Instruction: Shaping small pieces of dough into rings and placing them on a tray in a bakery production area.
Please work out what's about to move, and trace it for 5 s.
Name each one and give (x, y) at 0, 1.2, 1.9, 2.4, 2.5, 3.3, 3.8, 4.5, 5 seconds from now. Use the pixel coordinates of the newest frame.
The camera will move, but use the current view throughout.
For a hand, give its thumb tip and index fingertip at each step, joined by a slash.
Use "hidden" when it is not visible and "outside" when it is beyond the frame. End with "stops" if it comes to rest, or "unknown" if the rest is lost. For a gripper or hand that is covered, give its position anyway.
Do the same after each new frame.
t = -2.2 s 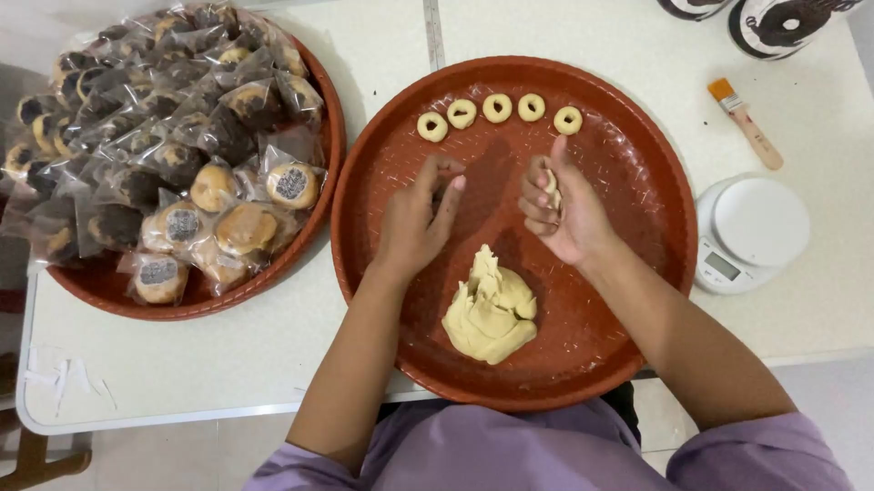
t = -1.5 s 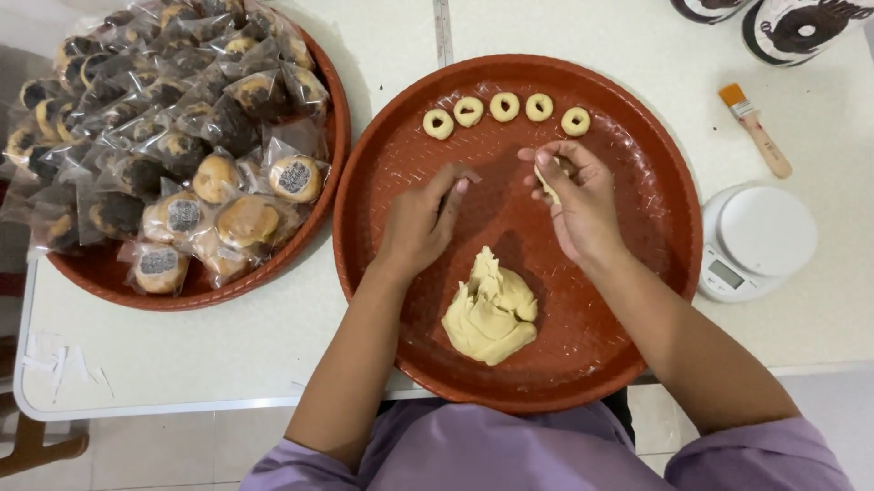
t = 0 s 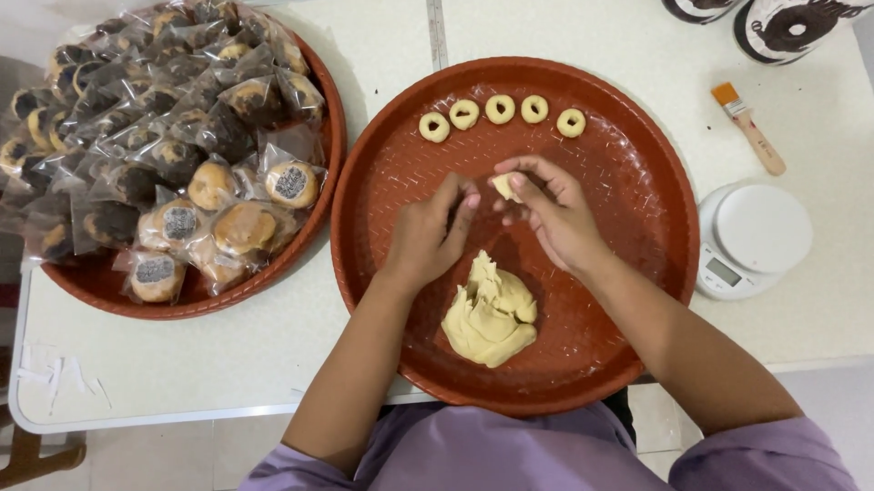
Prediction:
small piece of pale yellow dough: (505, 187) (525, 199) (555, 206) (523, 182) (532, 181) (519, 183) (484, 201) (479, 211) (476, 228)
left hand: (475, 203)/(475, 196) (480, 202)/(495, 189) (471, 193)/(481, 189) (468, 186)/(477, 184) (469, 186)/(478, 186) (465, 184)/(476, 186) (480, 191)/(478, 206) (503, 216)/(503, 211) (494, 236)/(487, 246)
right hand: (515, 178)/(502, 169) (529, 164)/(520, 191) (572, 148)/(566, 207) (518, 176)/(509, 172) (528, 171)/(518, 171) (513, 185)/(502, 182) (478, 216)/(476, 174) (499, 202)/(493, 208) (494, 219)/(498, 223)

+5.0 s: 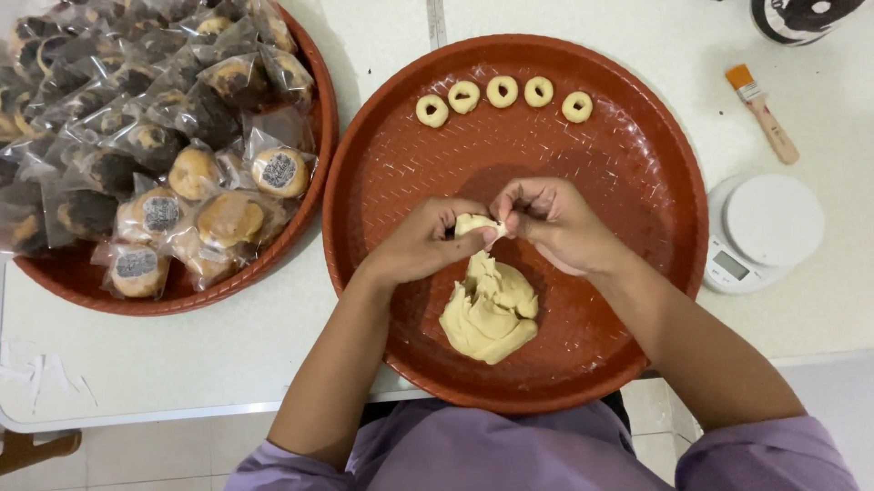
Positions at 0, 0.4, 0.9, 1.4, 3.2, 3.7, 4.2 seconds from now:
small piece of pale yellow dough: (475, 225) (473, 202) (476, 186) (493, 203) (489, 176) (490, 174) (505, 170)
left hand: (495, 235)/(488, 245) (465, 190)/(479, 206) (473, 192)/(484, 185) (496, 213)/(473, 227) unknown
right hand: (495, 216)/(499, 219) (478, 288)/(465, 287) (478, 259)/(480, 242) (495, 205)/(483, 190) (488, 182)/(484, 172) (487, 179)/(488, 175) (504, 171)/(499, 152)

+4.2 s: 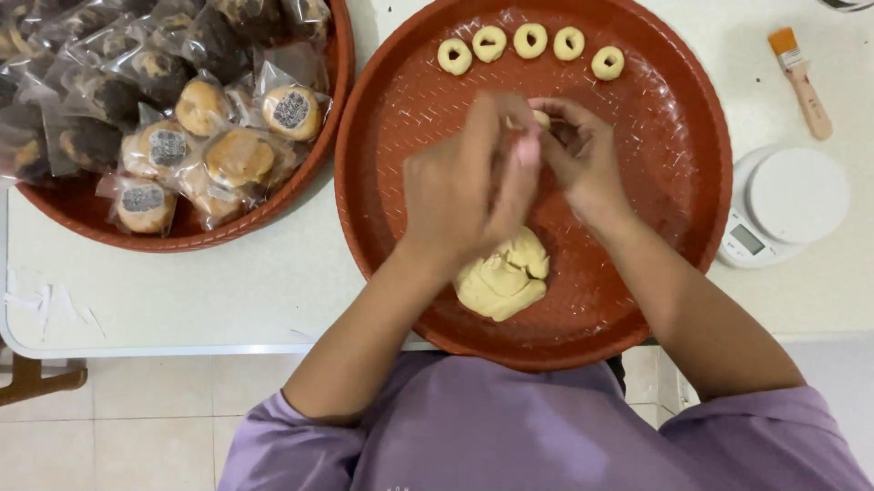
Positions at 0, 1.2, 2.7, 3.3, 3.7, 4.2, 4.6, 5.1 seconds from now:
small piece of pale yellow dough: (530, 121) (525, 132) (526, 133) (532, 144) (527, 120) (536, 135) (518, 126) (533, 140)
left hand: (542, 174)/(542, 151) (526, 124)/(527, 152) (520, 139)/(507, 162) (522, 146)/(515, 156) (518, 127)/(521, 140) (496, 110)/(485, 172) (516, 125)/(519, 150) (518, 142)/(521, 151)
right hand: (529, 122)/(525, 101) (540, 122)/(528, 116) (526, 139)/(514, 91) (537, 121)/(532, 117) (511, 142)/(526, 91) (543, 138)/(520, 127) (523, 133)/(512, 101) (549, 119)/(542, 117)

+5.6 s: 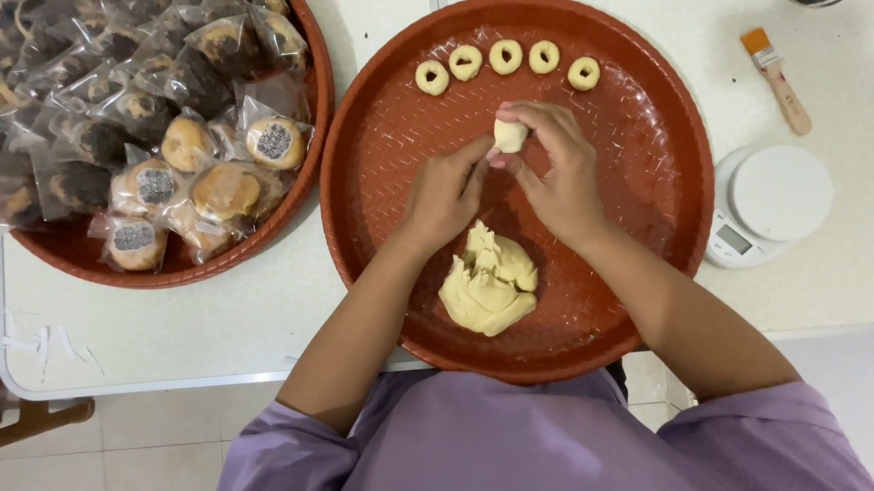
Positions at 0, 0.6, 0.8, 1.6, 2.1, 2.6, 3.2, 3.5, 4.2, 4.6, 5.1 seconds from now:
small piece of pale yellow dough: (509, 134) (523, 153) (501, 151) (499, 146) (503, 156) (499, 140) (503, 145) (499, 143) (501, 152) (492, 146) (497, 141)
left hand: (488, 163)/(500, 159) (489, 154)/(492, 175) (492, 150)/(495, 164) (482, 139)/(492, 161) (491, 146)/(499, 165) (485, 144)/(489, 155) (496, 161)/(496, 125) (493, 165)/(498, 126) (486, 167)/(497, 155) (492, 156)/(490, 157) (499, 156)/(491, 146)
right hand: (490, 154)/(501, 111) (528, 151)/(509, 143) (496, 164)/(483, 139) (521, 127)/(495, 117) (514, 133)/(501, 145) (486, 164)/(498, 112) (500, 156)/(507, 122) (504, 154)/(506, 126) (510, 151)/(518, 141) (504, 152)/(505, 133) (507, 147)/(517, 141)

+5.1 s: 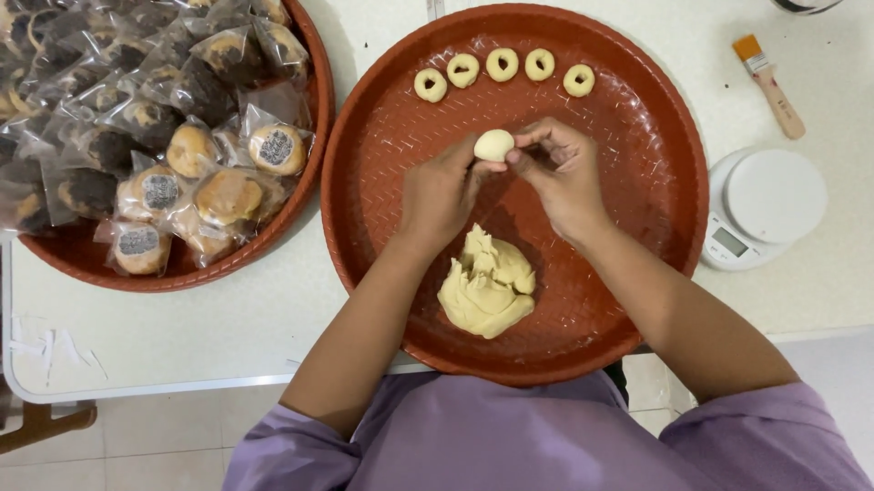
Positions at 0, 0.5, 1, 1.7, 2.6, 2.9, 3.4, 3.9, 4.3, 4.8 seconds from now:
small piece of pale yellow dough: (493, 146) (495, 142) (485, 145) (498, 161) (508, 153) (501, 153) (499, 154) (507, 151) (499, 152) (510, 158)
left hand: (495, 160)/(488, 151) (496, 163)/(505, 138) (478, 159)/(491, 153) (479, 147)/(507, 140) (499, 157)/(499, 176) (485, 140)/(504, 158) (486, 144)/(496, 164) (497, 160)/(495, 160) (487, 155)/(486, 173) (499, 165)/(492, 170)
right hand: (504, 152)/(513, 146) (503, 148)/(514, 147) (499, 159)/(507, 146) (492, 173)/(499, 137) (494, 169)/(507, 129) (492, 168)/(499, 124) (487, 172)/(494, 128) (497, 164)/(499, 129) (492, 165)/(491, 130) (509, 154)/(503, 142)

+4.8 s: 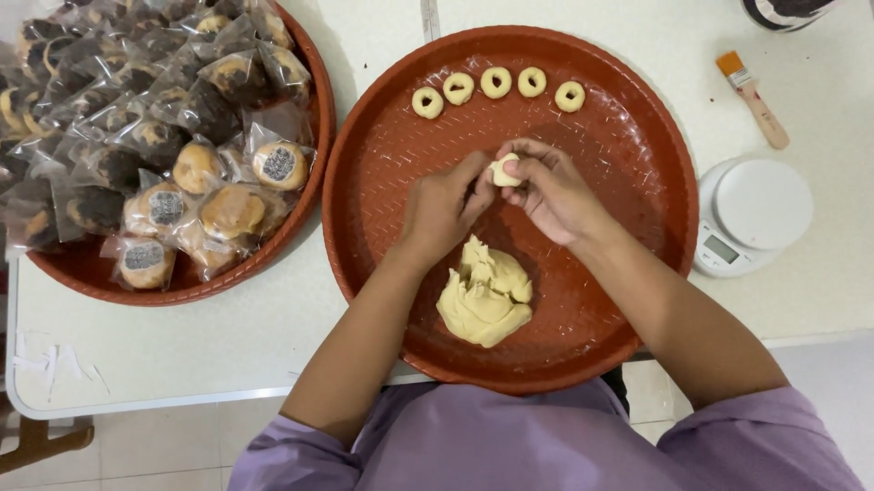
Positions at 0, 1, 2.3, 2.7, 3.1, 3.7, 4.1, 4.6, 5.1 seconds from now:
small piece of pale yellow dough: (505, 170) (530, 146) (488, 174) (484, 168) (489, 173) (488, 165) (488, 170) (493, 165) (502, 156)
left hand: (494, 177)/(488, 182) (493, 266)/(461, 255) (495, 184)/(487, 185) (488, 172)/(480, 187) (487, 151)/(486, 179) (476, 152)/(483, 165) (476, 150)/(482, 169) (481, 152)/(491, 151) (487, 156)/(495, 141)
right hand: (504, 167)/(498, 155) (529, 144)/(528, 127) (494, 167)/(488, 146) (488, 175)/(484, 149) (491, 182)/(485, 160) (479, 187)/(492, 140) (477, 186)/(490, 146) (479, 179)/(498, 142) (488, 169)/(507, 136)

